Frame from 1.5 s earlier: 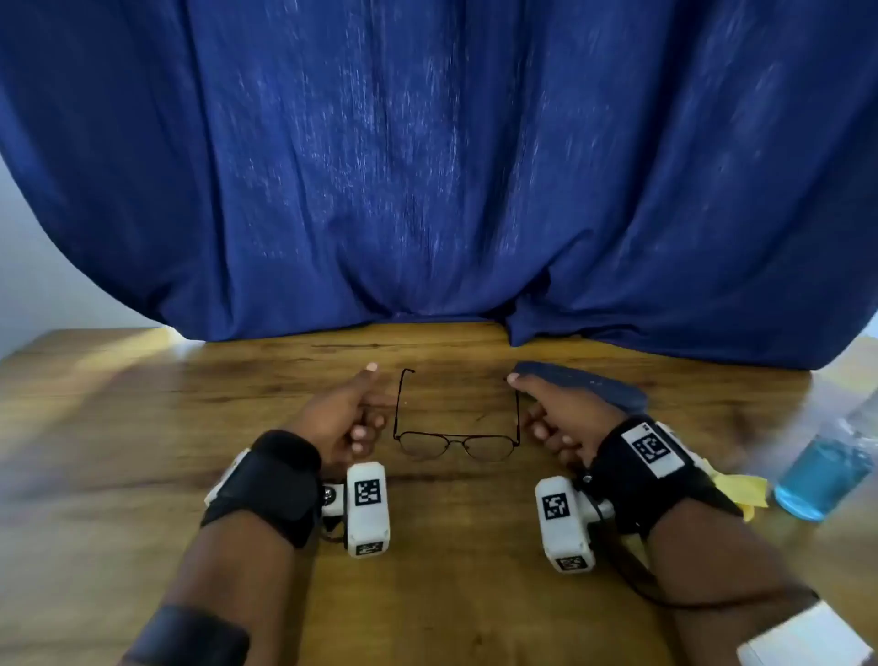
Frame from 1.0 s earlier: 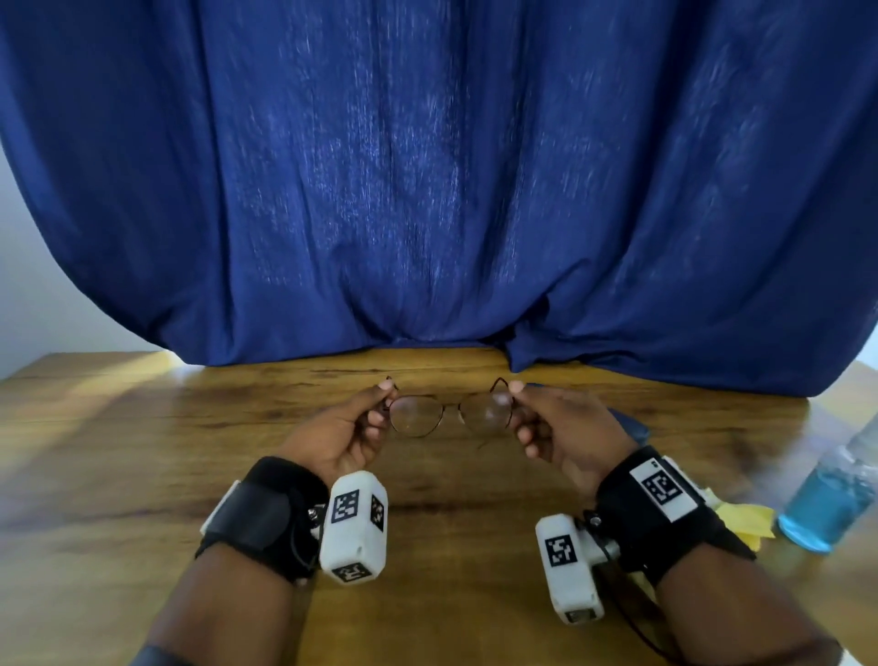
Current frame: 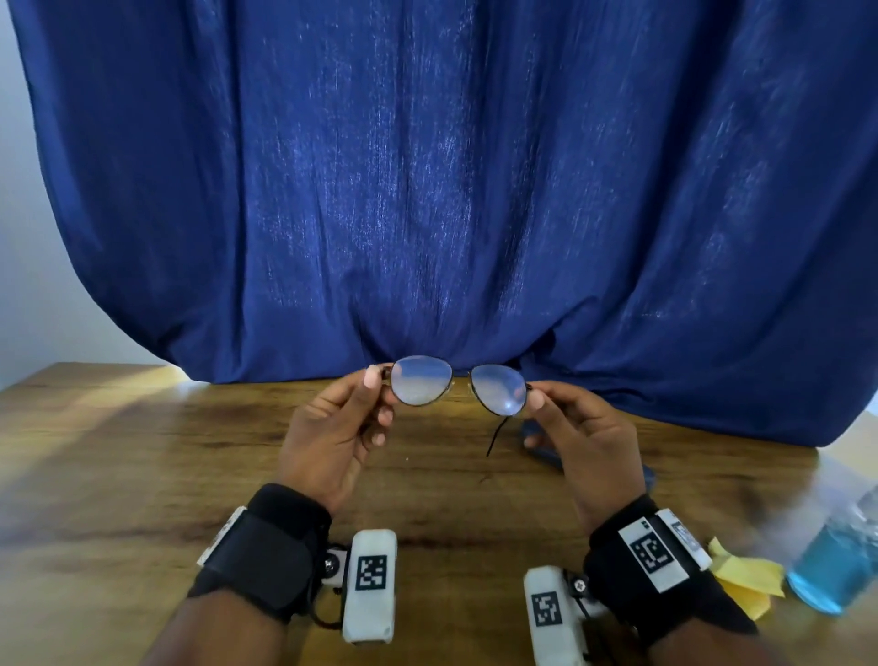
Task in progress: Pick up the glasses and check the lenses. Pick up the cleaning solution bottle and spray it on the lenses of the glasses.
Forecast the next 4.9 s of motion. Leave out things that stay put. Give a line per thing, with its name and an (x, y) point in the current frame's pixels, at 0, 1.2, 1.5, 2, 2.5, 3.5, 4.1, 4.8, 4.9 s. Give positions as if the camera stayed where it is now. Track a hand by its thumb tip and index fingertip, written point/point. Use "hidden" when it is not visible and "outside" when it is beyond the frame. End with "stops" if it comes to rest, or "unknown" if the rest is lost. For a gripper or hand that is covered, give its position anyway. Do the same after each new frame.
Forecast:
thin black-framed glasses: (460, 380) (458, 398) (465, 383) (458, 454) (461, 488) stops
clear spray bottle of blue solution: (841, 560) (841, 560) (841, 560) (841, 560) (841, 560) (825, 511) (458, 472) (513, 437) (514, 435)
small clear bottle cap: outside outside outside outside outside (861, 440) (414, 383) (311, 410) (321, 423)
left hand: (371, 374)/(396, 369) (382, 381)/(396, 392) (383, 390)/(395, 373) (403, 431)/(397, 419) (395, 442)/(383, 460) (530, 413)/(537, 409) (405, 356)/(438, 349) (338, 391)/(347, 392) (346, 405)/(355, 405)
right hand: (532, 396)/(529, 387) (529, 405)/(527, 393) (532, 404)/(533, 391) (510, 446)/(514, 437) (510, 465)/(511, 465) (770, 497)/(795, 511) (424, 441)/(427, 449) (487, 415)/(483, 422) (489, 411)/(489, 423)

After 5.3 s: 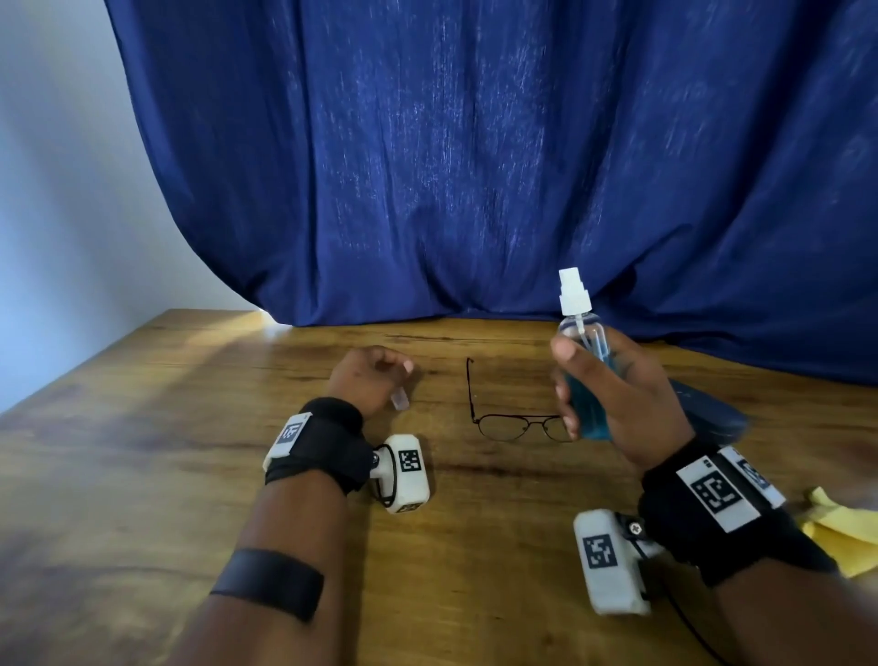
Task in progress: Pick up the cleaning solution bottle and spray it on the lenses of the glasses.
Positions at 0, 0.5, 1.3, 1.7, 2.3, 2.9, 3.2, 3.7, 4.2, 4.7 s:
thin black-framed glasses: (535, 422) (535, 422) (531, 297) (476, 277) (497, 291) (522, 296) (537, 296) (535, 297) (495, 284) (500, 283)
clear spray bottle of blue solution: (587, 371) (633, 344) (647, 340) (643, 372) (647, 355) (655, 323) (648, 324) (678, 314) (632, 335) (633, 335)
left hand: (413, 361)/(413, 366) (556, 376)/(545, 359) (530, 311)/(527, 318) (467, 275)/(473, 282) (487, 288)/(491, 292) (517, 295)/(517, 300) (533, 294)/(532, 302) (527, 292)/(530, 303) (486, 276)/(494, 288) (493, 277)/(502, 283)
right hand: (560, 343)/(556, 355) (614, 310)/(609, 314) (643, 297)/(618, 293) (646, 304)/(574, 288) (644, 301)/(671, 219) (618, 310)/(639, 245) (609, 312)/(632, 259) (644, 320)/(686, 229) (605, 342)/(610, 261) (600, 339)/(624, 250)

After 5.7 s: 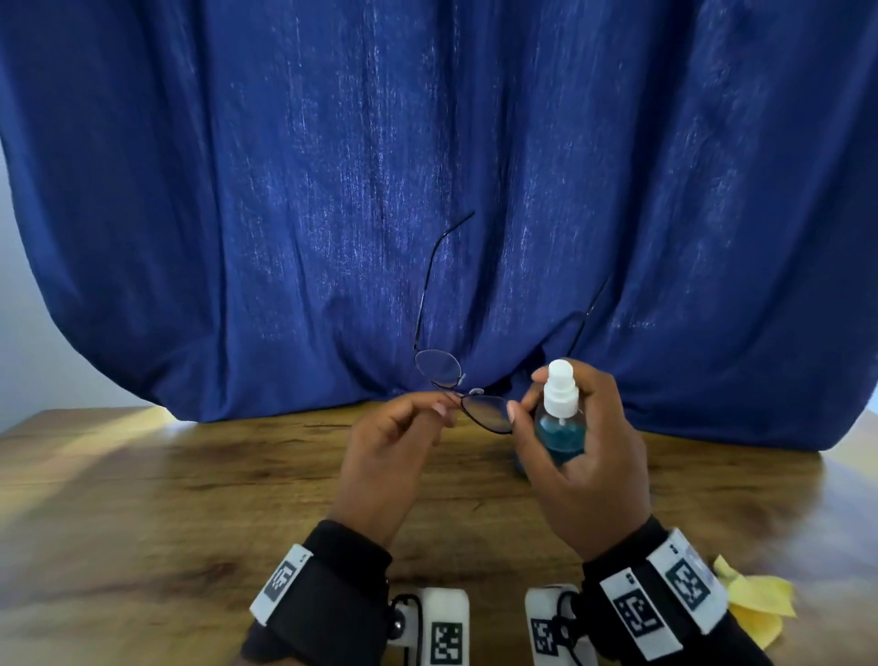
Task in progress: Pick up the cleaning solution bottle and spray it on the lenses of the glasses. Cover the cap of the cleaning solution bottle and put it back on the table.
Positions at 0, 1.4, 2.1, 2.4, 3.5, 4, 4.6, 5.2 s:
thin black-framed glasses: (462, 390) (390, 385) (396, 392) (391, 389) (413, 520) (393, 540) stops
clear spray bottle of blue solution: (560, 423) (523, 428) (545, 417) (548, 417) (598, 415) (586, 422) (555, 426) (474, 482)
small clear bottle cap: hidden hidden hidden hidden (336, 548) (365, 494) (404, 423) (392, 416)
left hand: (434, 403)/(458, 407) (394, 387)/(404, 416) (402, 393)/(411, 419) (396, 389)/(407, 413) (370, 461)/(350, 497) (358, 551)/(332, 555) (403, 430)/(414, 406) (377, 422)/(389, 395)
right hand: (513, 405)/(540, 372) (493, 431)/(491, 361) (510, 414)/(523, 351) (513, 412)/(536, 341) (565, 398)/(602, 337) (552, 401)/(594, 340) (520, 411)/(546, 342) (432, 493)/(440, 436)

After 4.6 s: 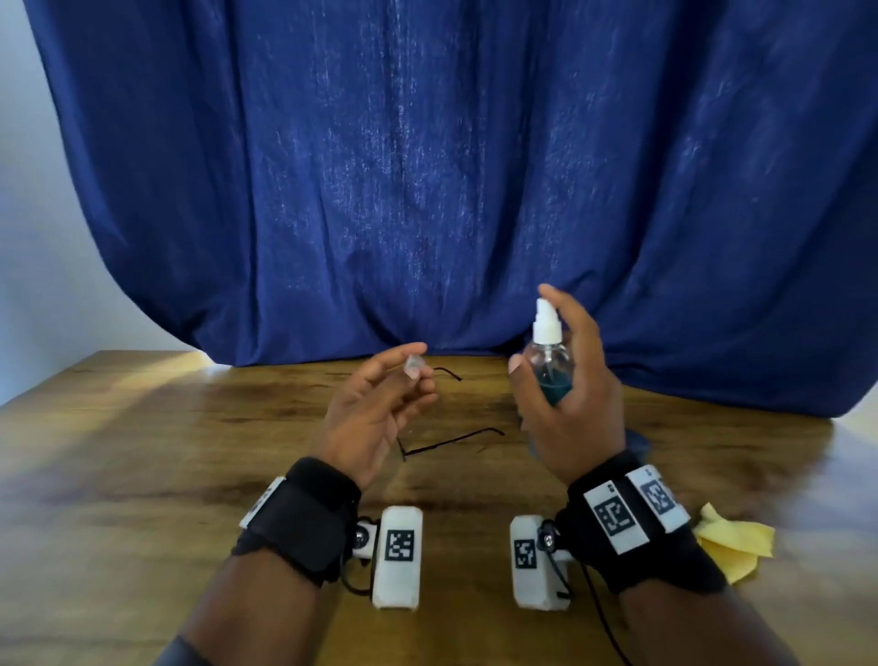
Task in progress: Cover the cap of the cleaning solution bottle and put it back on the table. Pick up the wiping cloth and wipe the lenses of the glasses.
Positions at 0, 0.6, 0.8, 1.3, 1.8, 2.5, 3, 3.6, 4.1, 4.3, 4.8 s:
thin black-framed glasses: (412, 437) (412, 437) (412, 437) (412, 437) (412, 437) (412, 437) (412, 437) (412, 437) (412, 437) (412, 437) (366, 384)
clear spray bottle of blue solution: (550, 368) (470, 417) (472, 417) (475, 424) (468, 419) (783, 438) (758, 443) (744, 435) stops
small clear bottle cap: (413, 365) (401, 357) (423, 365) (434, 376) (426, 366) (819, 370) (789, 378) stops
left hand: (412, 371)/(423, 350) (387, 361)/(399, 338) (411, 375)/(420, 350) (427, 383)/(434, 363) (419, 373)/(424, 348) (467, 404)/(478, 383) (460, 400)/(473, 384) (381, 354)/(397, 373) (358, 382)/(356, 401) (387, 382)/(377, 415) (381, 397)/(376, 417)
right hand: (520, 354)/(547, 290) (434, 424)/(444, 375) (434, 428)/(444, 381) (433, 426)/(444, 349) (438, 440)/(449, 406) (738, 433)/(782, 422) (714, 436)/(785, 409) (525, 345)/(532, 314) (535, 377)/(527, 369) (530, 381)/(521, 376) (520, 382)/(514, 376)

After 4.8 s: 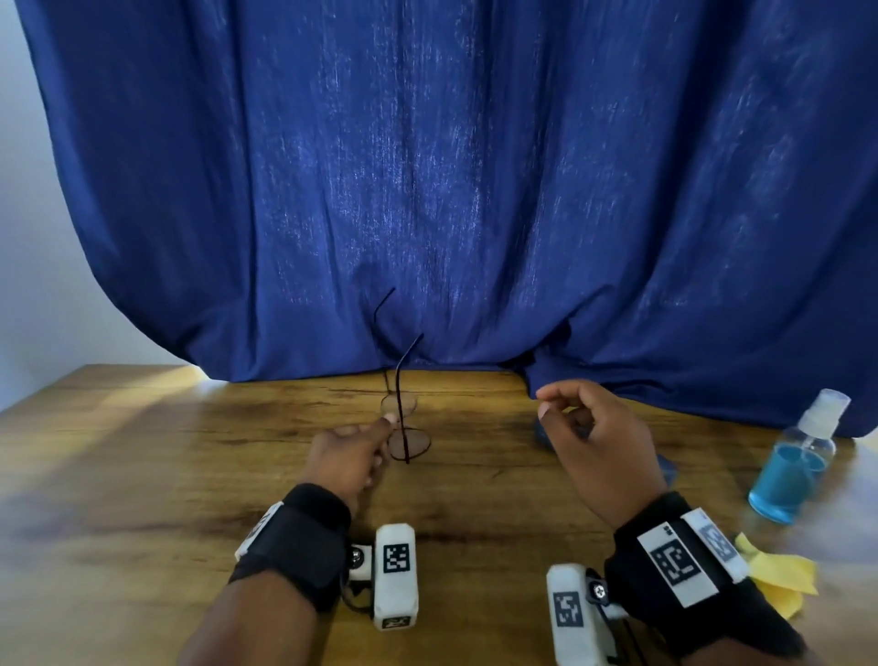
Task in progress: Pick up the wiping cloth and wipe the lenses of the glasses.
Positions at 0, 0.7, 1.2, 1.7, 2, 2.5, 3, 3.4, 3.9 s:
thin black-framed glasses: (403, 423) (489, 490) (483, 499) (469, 452) (493, 457) (508, 477) (528, 491) (534, 498) (507, 486)
yellow wiping cloth: (779, 577) (779, 577) (706, 599) (556, 451) (566, 449) (550, 478) (558, 486) (564, 488) (547, 484)
left hand: (394, 419)/(389, 441) (471, 443)/(477, 458) (477, 449)/(477, 467) (465, 430)/(464, 461) (480, 445)/(485, 463) (495, 457)/(501, 471) (512, 473)/(516, 484) (512, 478)/(517, 486) (495, 462)/(499, 476)
right hand: (545, 406)/(539, 399) (744, 523)/(726, 520) (681, 489)/(692, 504) (580, 397)/(561, 393) (575, 409)/(560, 389) (534, 437)/(522, 418) (524, 440)/(547, 436) (528, 435)/(586, 459) (528, 453)/(531, 436)

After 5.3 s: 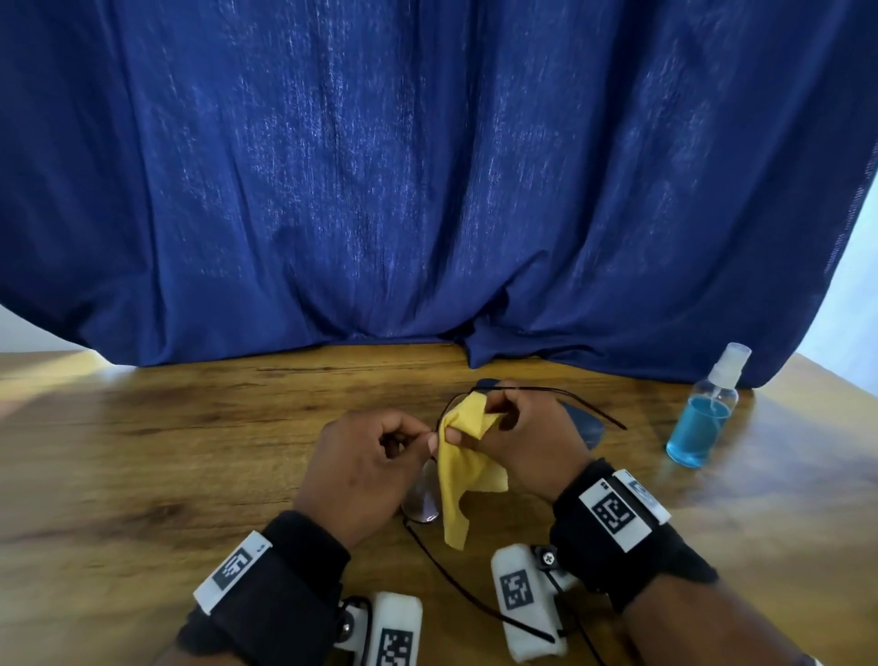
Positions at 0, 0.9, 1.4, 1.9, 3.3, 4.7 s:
thin black-framed glasses: (434, 460) (428, 465) (426, 456) (437, 426) (439, 445) (436, 431)
yellow wiping cloth: (466, 460) (461, 447) (459, 446) (487, 395) (464, 416) (467, 416)
left hand: (435, 435)/(442, 442) (433, 433)/(446, 437) (431, 424)/(443, 428) (423, 412)/(431, 417) (435, 427)/(443, 432) (419, 410)/(430, 418)
right hand: (442, 435)/(472, 409) (452, 402)/(504, 416) (447, 404)/(486, 407) (490, 369)/(511, 371) (442, 413)/(441, 408) (451, 422)/(442, 411)

